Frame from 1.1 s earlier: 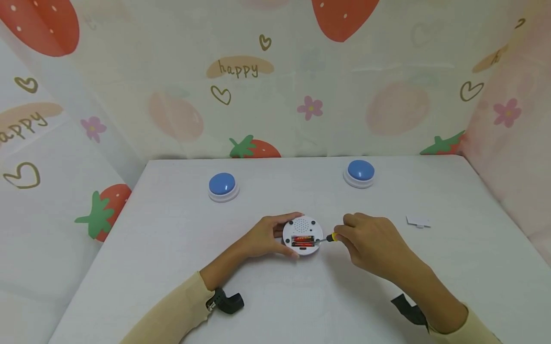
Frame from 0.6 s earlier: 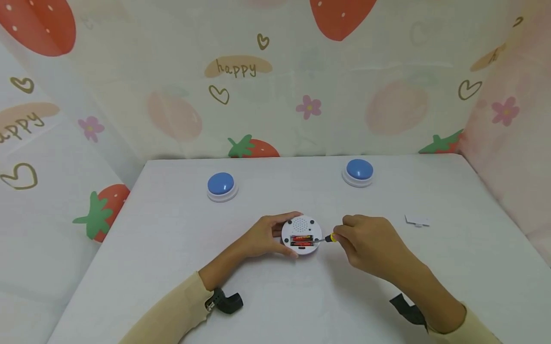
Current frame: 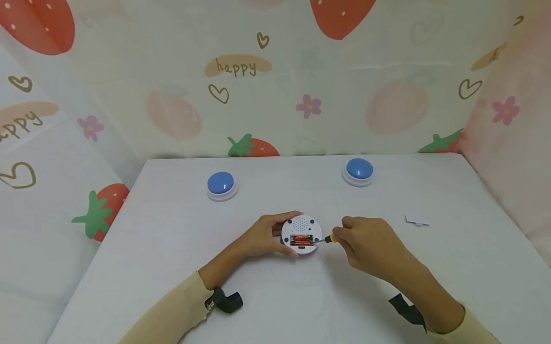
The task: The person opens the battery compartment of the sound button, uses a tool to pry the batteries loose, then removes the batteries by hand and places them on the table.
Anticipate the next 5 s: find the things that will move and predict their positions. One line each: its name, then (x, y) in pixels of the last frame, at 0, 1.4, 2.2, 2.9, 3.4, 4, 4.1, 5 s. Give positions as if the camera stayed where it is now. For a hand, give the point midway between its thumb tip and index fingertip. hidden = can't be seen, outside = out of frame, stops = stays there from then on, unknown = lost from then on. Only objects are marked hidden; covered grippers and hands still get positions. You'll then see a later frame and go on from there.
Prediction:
yellow-handled screwdriver: (331, 238) (320, 238) (332, 235) (333, 237) (334, 237) (334, 235) (335, 234) (338, 232)

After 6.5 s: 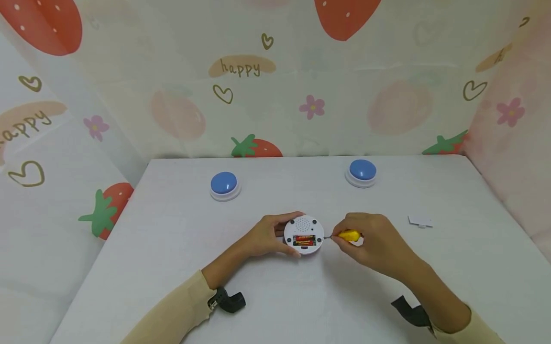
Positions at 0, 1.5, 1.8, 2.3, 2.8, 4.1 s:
yellow-handled screwdriver: (345, 235) (335, 267) (333, 270) stops
right hand: (327, 235) (331, 260) (331, 263) (331, 264) (320, 233) (308, 234)

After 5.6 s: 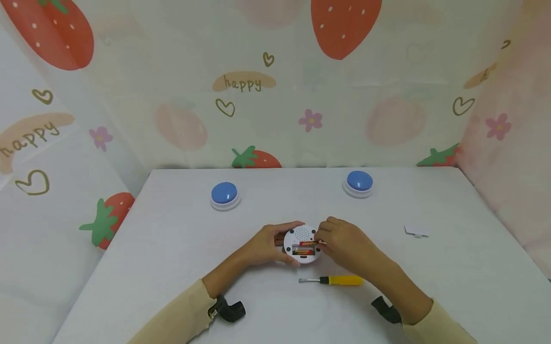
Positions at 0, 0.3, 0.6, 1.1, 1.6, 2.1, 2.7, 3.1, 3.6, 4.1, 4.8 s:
red battery: (309, 243) (316, 236) (322, 231) (337, 223) (364, 213) (372, 216) stops
right hand: (311, 241) (317, 235) (324, 231) (338, 223) (362, 214) (370, 215) (367, 217) (367, 218) (357, 220) (336, 231) (312, 243)

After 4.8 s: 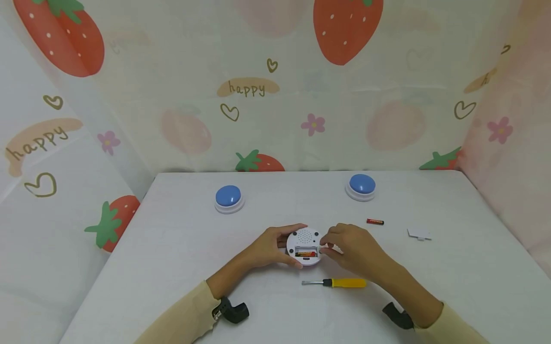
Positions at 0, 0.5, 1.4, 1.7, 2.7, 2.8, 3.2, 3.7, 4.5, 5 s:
red battery: (306, 254) (306, 255) (306, 255) (308, 252) (355, 231) (362, 231) (374, 229) (379, 233) stops
right hand: (316, 246) (308, 250) (306, 250) (308, 248) (354, 231) (360, 229) (372, 228) (375, 230) (374, 229) (367, 226)

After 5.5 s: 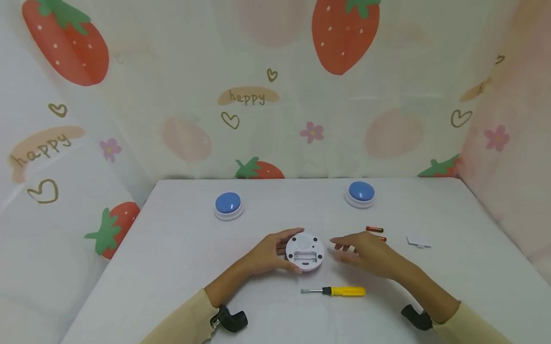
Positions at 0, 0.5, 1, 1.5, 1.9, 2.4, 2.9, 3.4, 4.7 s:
pink and white sound button: (305, 251) (305, 249) (301, 215) (302, 193) stops
left hand: (298, 244) (296, 243) (292, 212) (292, 191) (294, 192) (292, 192) (280, 183) (238, 181) (228, 199)
right hand: (325, 246) (314, 247) (310, 217) (308, 194) (310, 195) (310, 195) (310, 188) (277, 188) (242, 209)

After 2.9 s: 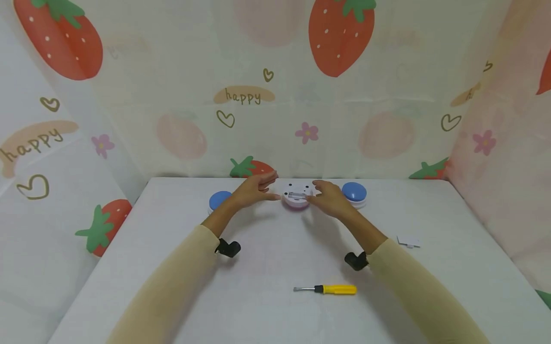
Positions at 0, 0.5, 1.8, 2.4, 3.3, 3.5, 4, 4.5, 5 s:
blue and white sound button: (220, 202) (220, 202) (223, 203) (241, 209) (276, 236) (283, 234) (293, 239) (296, 247) (298, 247)
left hand: (275, 182) (233, 180) (223, 197) (239, 202) (268, 222) (273, 220) (284, 228) (287, 238) (289, 240)
right hand: (304, 188) (272, 187) (236, 207) (254, 212) (281, 226) (287, 222) (296, 228) (296, 233) (297, 234)

